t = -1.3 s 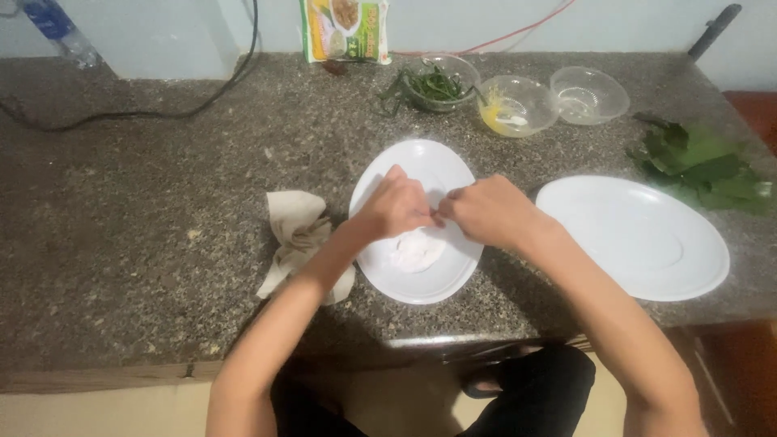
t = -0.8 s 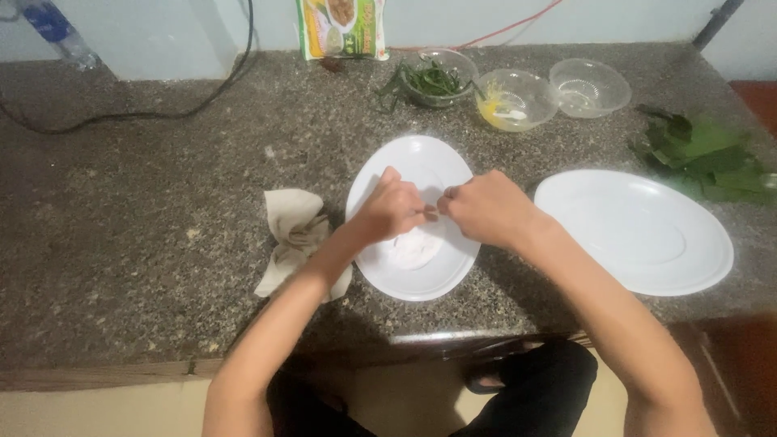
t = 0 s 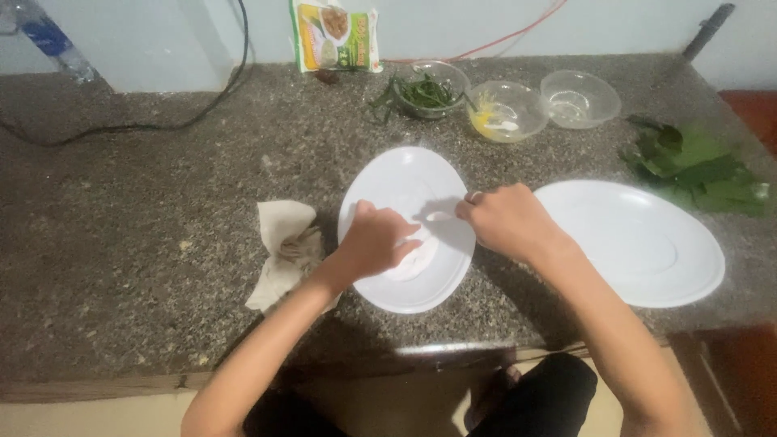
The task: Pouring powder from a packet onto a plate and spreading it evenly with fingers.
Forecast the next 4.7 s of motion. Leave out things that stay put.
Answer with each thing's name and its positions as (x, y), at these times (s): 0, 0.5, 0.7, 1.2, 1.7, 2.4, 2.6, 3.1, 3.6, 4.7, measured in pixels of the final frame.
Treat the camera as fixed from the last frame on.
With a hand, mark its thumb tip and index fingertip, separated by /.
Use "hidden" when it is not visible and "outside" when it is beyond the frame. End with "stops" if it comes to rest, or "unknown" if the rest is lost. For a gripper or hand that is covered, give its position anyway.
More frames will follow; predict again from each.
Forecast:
beige cloth: (285, 255) (285, 255) (285, 255) (285, 255) (282, 242) (39, 279) outside outside (90, 196) outside
small white plastic spoon: (444, 216) (440, 224) (435, 219) (438, 200) (425, 213) (425, 213) (425, 213) hidden hidden hidden
left hand: (416, 240)/(415, 229) (404, 230)/(402, 231) (421, 221)/(412, 218) (429, 214)/(410, 197) (302, 258)/(274, 242) (78, 270)/(113, 262) outside outside outside outside
right hand: (480, 217)/(467, 214) (486, 222)/(471, 220) (479, 217)/(464, 216) (463, 194)/(460, 197) (430, 195)/(448, 173) (26, 244)/(58, 255) outside outside/(2, 290) (115, 211)/(138, 191) outside

